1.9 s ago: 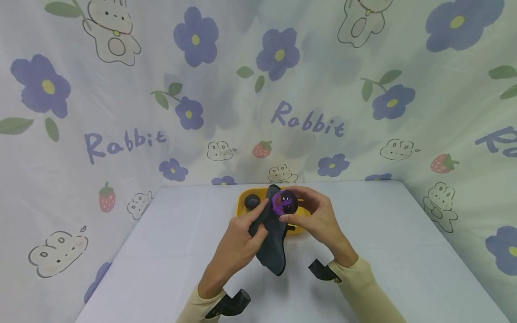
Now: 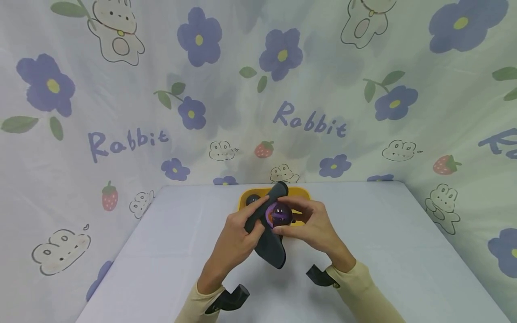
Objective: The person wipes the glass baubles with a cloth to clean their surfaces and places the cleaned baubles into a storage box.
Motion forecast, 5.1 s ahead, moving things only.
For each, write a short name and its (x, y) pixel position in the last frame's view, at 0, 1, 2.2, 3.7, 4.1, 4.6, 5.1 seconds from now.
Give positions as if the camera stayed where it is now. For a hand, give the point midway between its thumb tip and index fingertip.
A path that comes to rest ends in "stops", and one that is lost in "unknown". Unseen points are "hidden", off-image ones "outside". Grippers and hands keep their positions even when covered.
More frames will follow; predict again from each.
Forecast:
purple glass bauble: (279, 215) (288, 203) (279, 218) (288, 203) (288, 207) (280, 217) (276, 219)
right hand: (269, 217) (278, 204) (267, 221) (279, 203) (277, 209) (269, 219) (269, 222)

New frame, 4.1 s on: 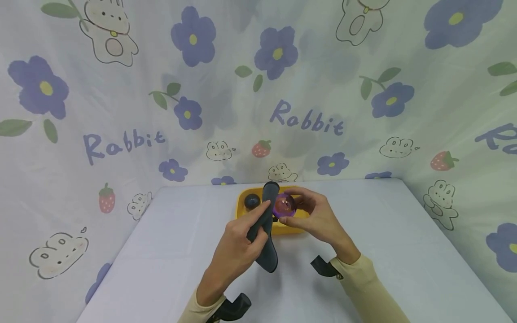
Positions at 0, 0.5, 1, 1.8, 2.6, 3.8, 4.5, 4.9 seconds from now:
dark gray and yellow cloth: (265, 225) (261, 224) (261, 231) (270, 234) (259, 223) (265, 236) (259, 225) (255, 225)
purple glass bauble: (284, 206) (277, 217) (273, 219) (285, 203) (277, 215) (277, 211) (276, 216) (271, 223)
right hand: (274, 208) (266, 219) (266, 222) (275, 204) (267, 215) (268, 213) (264, 217) (259, 226)

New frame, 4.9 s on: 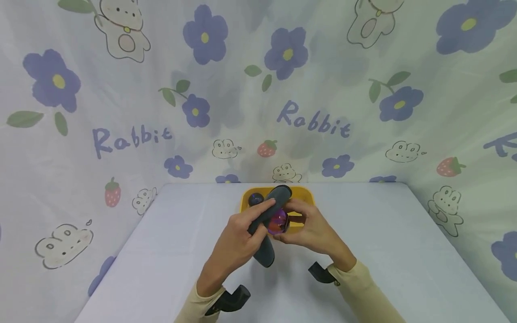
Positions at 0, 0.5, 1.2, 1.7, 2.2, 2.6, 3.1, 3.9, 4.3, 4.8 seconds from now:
dark gray and yellow cloth: (262, 223) (263, 233) (267, 252) (267, 258) (262, 255) (252, 255) (233, 267) (230, 273) stops
purple glass bauble: (278, 223) (278, 227) (281, 229) (285, 230) (292, 228) (299, 220) (302, 213) (294, 200) (288, 198) (280, 200)
left hand: (261, 215) (258, 214) (257, 221) (257, 227) (245, 226) (233, 230) (212, 244) (205, 252) stops
right hand: (265, 225) (268, 230) (272, 232) (276, 233) (282, 231) (289, 223) (292, 216) (285, 202) (279, 199) (271, 201)

